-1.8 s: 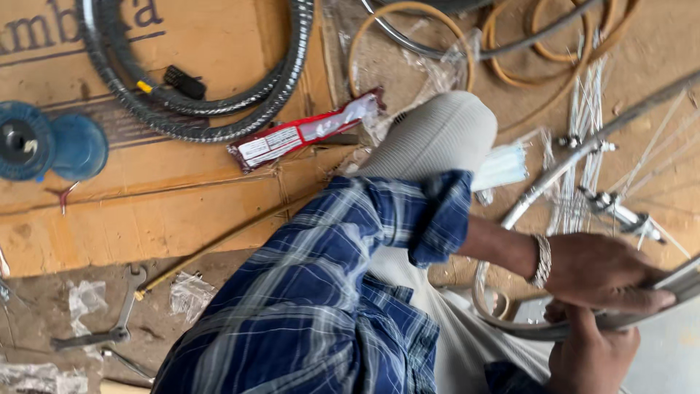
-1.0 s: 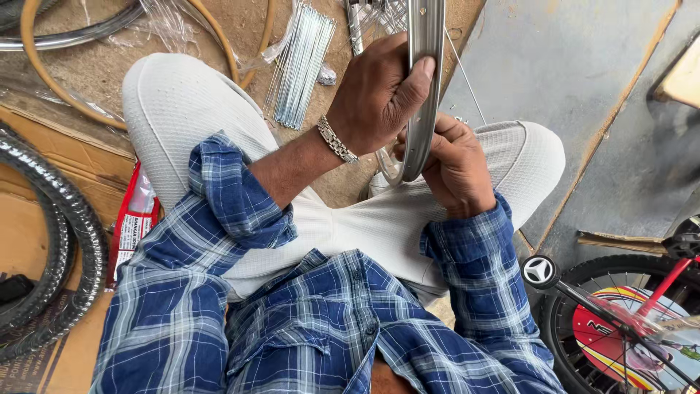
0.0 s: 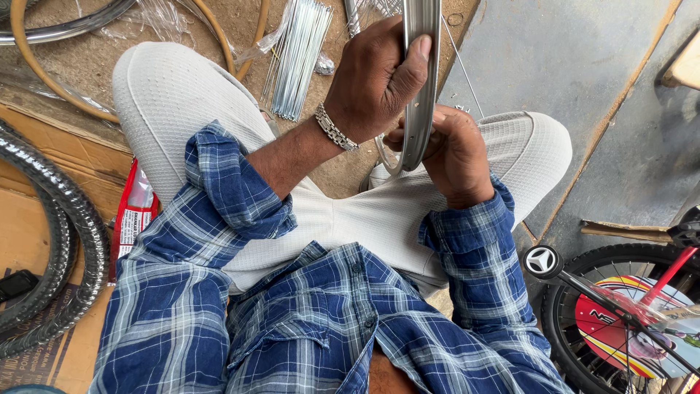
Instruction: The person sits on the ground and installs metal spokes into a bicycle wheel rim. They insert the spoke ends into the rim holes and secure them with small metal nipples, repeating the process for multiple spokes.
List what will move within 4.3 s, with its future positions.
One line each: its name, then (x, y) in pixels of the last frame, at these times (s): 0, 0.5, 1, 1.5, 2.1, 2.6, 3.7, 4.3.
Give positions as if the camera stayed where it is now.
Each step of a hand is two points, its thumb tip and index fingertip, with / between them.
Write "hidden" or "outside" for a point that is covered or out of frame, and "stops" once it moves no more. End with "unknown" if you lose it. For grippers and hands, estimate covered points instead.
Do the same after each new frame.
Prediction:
silver bicycle wheel rim with hub and spokes: (416, 74) (406, 67) (413, 71) (421, 77) (422, 80) (424, 83) (438, 83) (440, 71)
left hand: (425, 50)/(415, 62) (415, 58)/(407, 53) (422, 57)/(415, 53) (431, 63)/(425, 56) (430, 61)/(422, 54) (433, 60)/(421, 56) (443, 73)/(428, 26) (440, 123)/(428, 56)
right hand: (439, 112)/(401, 122) (419, 141)/(406, 123) (486, 104)/(419, 104) (492, 100)/(418, 106) (489, 104)/(416, 109) (487, 105)/(409, 102) (475, 122)/(427, 115) (484, 133)/(438, 136)

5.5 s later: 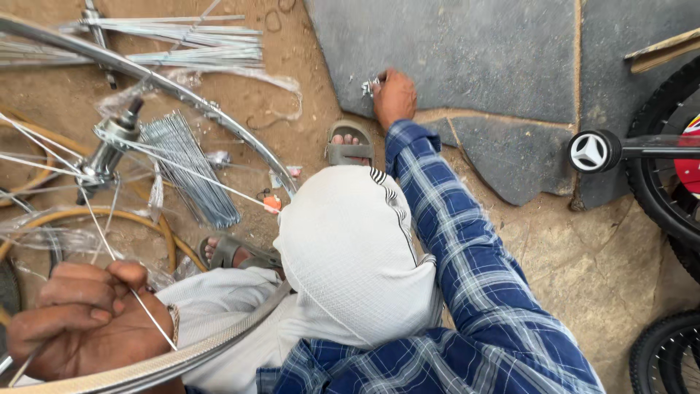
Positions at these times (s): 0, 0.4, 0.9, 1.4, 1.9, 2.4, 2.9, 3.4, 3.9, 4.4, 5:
silver bicycle wheel rim with hub and spokes: (115, 164) (97, 199) outside outside (44, 278) (74, 304) (99, 302) (100, 308) stops
small metal spoke nipple: hidden hidden hidden (395, 87) (400, 157) (219, 347) (194, 341) (201, 334) (206, 326) stops
left hand: (104, 318)/(103, 314) (124, 301)/(114, 306) (93, 377)/(123, 314) (110, 383)/(113, 327) (150, 299)/(131, 276) (142, 317)/(113, 295) (151, 315)/(110, 294) (150, 325)/(119, 298) (146, 326)/(107, 296) (148, 324)/(107, 300) (148, 323)/(96, 304)
right hand: (371, 87)/(383, 81) (361, 101)/(368, 96) (367, 82)/(373, 77) (398, 80)/(397, 84) (408, 162)/(400, 146) (227, 355)/(220, 340) (209, 341)/(197, 348) (216, 334)/(207, 342) (218, 327)/(212, 333) (215, 327)/(213, 329) (215, 329)/(211, 338)

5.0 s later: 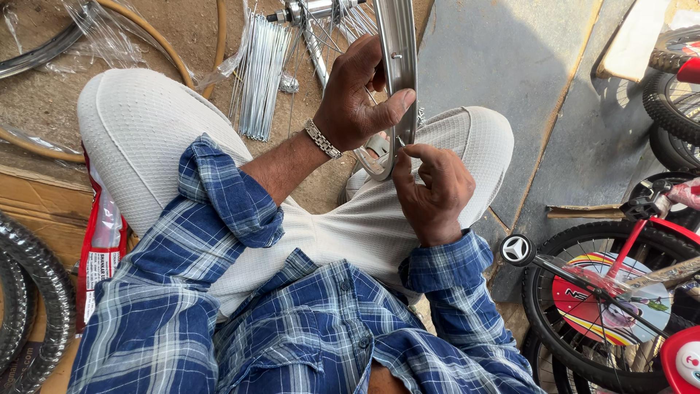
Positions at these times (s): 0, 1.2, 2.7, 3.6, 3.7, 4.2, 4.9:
silver bicycle wheel rim with hub and spokes: (385, 60) (385, 63) (388, 74) stops
left hand: (410, 96)/(407, 53) (410, 97)/(408, 50) (383, 136)/(379, 112) (383, 130)/(397, 141) (384, 132)/(397, 143) (384, 132)/(394, 145) (378, 127)/(391, 145)

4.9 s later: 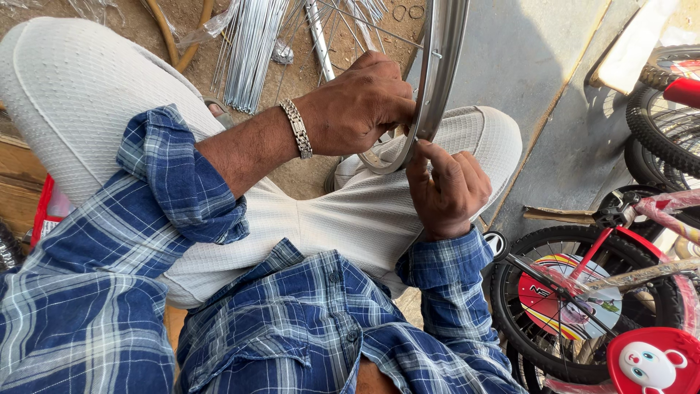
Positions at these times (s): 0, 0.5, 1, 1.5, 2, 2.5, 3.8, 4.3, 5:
silver bicycle wheel rim with hub and spokes: (413, 60) (415, 61) (415, 60) (416, 58) (414, 54) (405, 40) outside outside outside
small metal spoke nipple: hidden hidden hidden hidden hidden hidden hidden (449, 161) (432, 69)
left hand: (393, 113)/(404, 135) (394, 115)/(403, 135) (398, 116)/(407, 136) (400, 116)/(403, 134) (401, 114)/(405, 132) (407, 117)/(400, 131) (446, 96)/(413, 62) (436, 87)/(421, 66) (440, 94)/(405, 72)
right hand: (413, 146)/(426, 143) (412, 145)/(426, 141) (415, 146)/(428, 143) (412, 144)/(428, 140) (414, 144)/(430, 137) (413, 143)/(427, 138) (441, 178)/(443, 157) (463, 165)/(445, 145) (459, 83)/(460, 77)

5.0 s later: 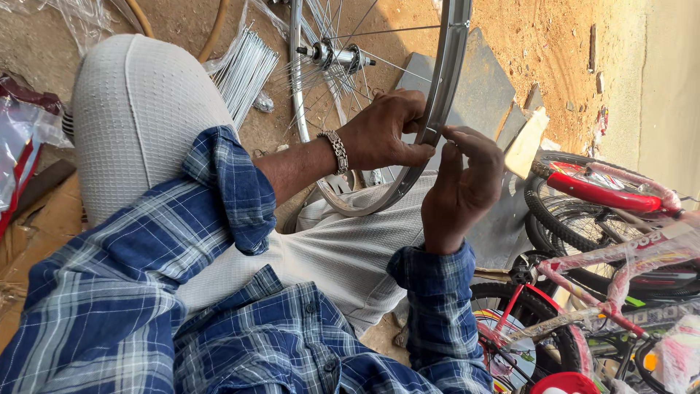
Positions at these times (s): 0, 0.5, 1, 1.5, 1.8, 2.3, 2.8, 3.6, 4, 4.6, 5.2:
silver bicycle wheel rim with hub and spokes: (366, 71) (362, 69) (362, 71) (367, 70) (378, 62) (383, 55) (379, 55) (391, 61) (383, 62) (381, 57) (379, 54)
left hand: (430, 152)/(405, 131) (431, 152)/(409, 135) (432, 153)/(409, 136) (434, 153)/(420, 137) (431, 150)/(427, 132) (440, 157)/(429, 133) (428, 158)/(427, 140) (428, 161)/(422, 141) (425, 165)/(424, 143) (427, 165)/(427, 140) (425, 166)/(427, 146)
right hand: (455, 144)/(457, 140) (439, 138)/(443, 133) (433, 136)/(441, 131) (430, 137)/(454, 131) (437, 130)/(450, 133) (436, 135)/(460, 133) (444, 139)/(455, 128) (447, 139)/(461, 133) (436, 137)/(454, 144) (426, 137)/(456, 139) (438, 138)/(457, 138)

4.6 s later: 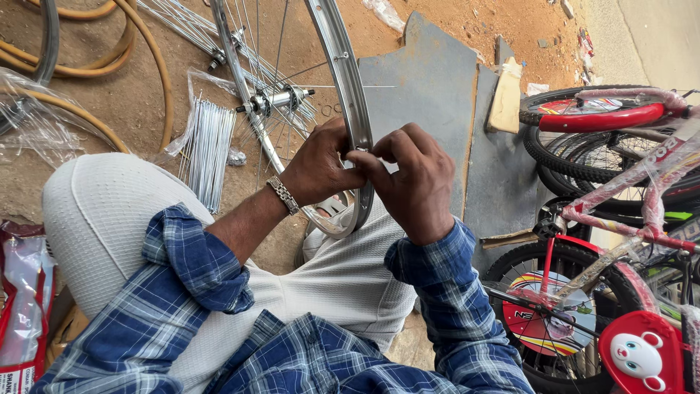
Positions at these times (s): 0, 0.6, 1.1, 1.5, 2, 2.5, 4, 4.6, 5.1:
silver bicycle wheel rim with hub and spokes: (290, 101) (287, 99) (284, 98) (289, 107) (285, 105) (299, 103) (332, 101) (346, 99) (354, 97)
left hand: (372, 177)/(364, 153) (369, 178)/(365, 159) (371, 177)/(364, 160) (373, 176)/(363, 159) (384, 173)/(371, 151) (317, 125)/(289, 96) (276, 134)/(280, 124) (265, 109)/(267, 101) (263, 107)/(262, 102)
right hand: (350, 158)/(378, 148) (359, 155)/(375, 149) (360, 158)/(367, 148) (363, 151)/(377, 151) (368, 161)/(383, 142) (349, 179)/(355, 172) (309, 197)/(312, 196) (317, 202)/(321, 202) (318, 203)/(320, 207)

